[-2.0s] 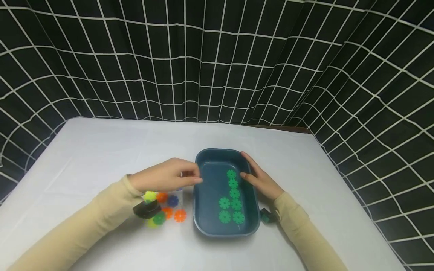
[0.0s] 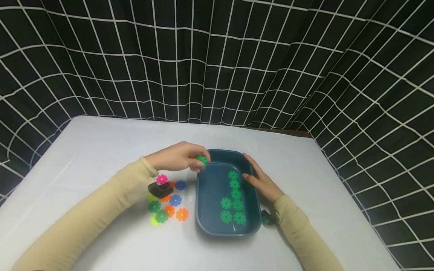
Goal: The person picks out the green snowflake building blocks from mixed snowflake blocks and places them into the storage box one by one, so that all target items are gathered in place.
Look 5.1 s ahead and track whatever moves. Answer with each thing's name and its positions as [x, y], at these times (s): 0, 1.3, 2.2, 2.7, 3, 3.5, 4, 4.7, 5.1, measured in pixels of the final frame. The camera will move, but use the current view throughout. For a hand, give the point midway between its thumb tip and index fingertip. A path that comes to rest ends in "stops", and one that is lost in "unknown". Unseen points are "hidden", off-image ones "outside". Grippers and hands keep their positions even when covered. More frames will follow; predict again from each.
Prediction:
green snowflake block: [201, 160] [225, 193] stops
green snowflake block: [154, 206] [154, 206] [154, 206] [154, 206] [154, 206] [156, 204] [155, 204] [191, 160] [220, 139]
left hand: [209, 165] [233, 192] [232, 173] [173, 180] [164, 197] [160, 206] [160, 207] [199, 161] [227, 141]

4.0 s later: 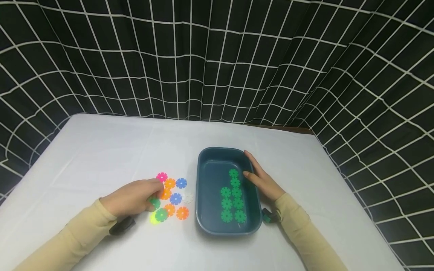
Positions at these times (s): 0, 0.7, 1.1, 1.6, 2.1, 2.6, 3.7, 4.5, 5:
green snowflake block: [155, 202] [191, 158] [220, 136] [226, 174] [225, 182] stops
green snowflake block: [161, 215] [161, 215] [161, 215] [161, 215] [161, 215] [161, 215] [160, 214] [196, 151] [225, 156]
left hand: [160, 206] [199, 160] [228, 138] [233, 172] [231, 180] [235, 176] [168, 219] [203, 151] [232, 156]

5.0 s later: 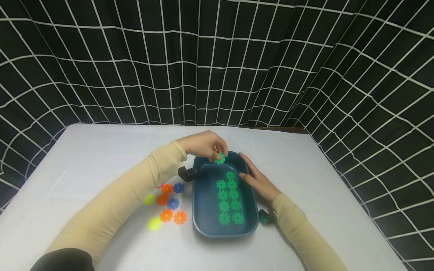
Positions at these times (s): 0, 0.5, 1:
green snowflake block: [220, 159] [217, 173] [221, 174]
left hand: [227, 158] [226, 172] [231, 173]

